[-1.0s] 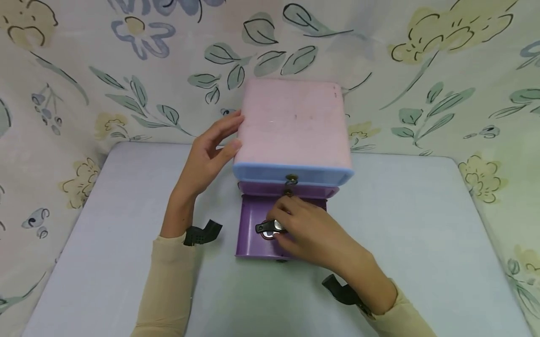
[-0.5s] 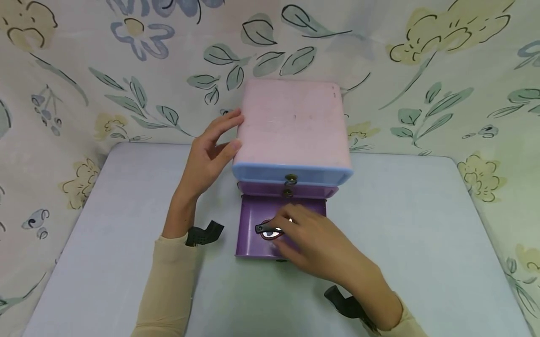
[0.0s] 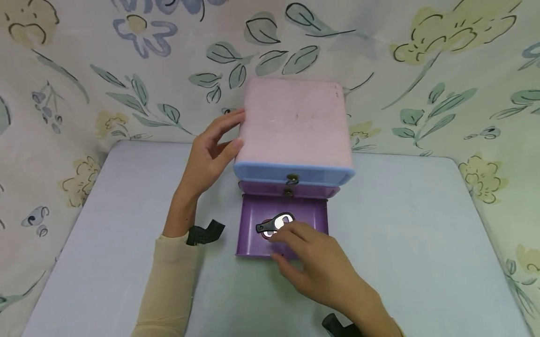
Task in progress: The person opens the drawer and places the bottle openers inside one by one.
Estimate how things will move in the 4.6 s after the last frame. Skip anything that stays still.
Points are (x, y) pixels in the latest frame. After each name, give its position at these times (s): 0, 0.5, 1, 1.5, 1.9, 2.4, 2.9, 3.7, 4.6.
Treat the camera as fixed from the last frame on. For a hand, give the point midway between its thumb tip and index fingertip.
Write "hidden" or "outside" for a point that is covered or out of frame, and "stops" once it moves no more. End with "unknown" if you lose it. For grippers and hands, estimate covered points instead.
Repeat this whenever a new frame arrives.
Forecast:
right hand: (272, 252) (267, 275) (278, 277) (281, 275) (278, 276) (277, 274) stops

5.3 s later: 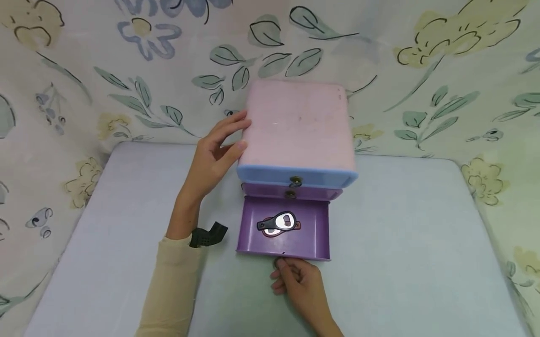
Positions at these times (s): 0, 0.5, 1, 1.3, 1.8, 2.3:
purple plastic drawer: (284, 228) (286, 224) (287, 218) (286, 214) (286, 208) (287, 204)
right hand: (275, 268) (277, 258) (280, 244) (279, 236) (281, 222) (281, 216)

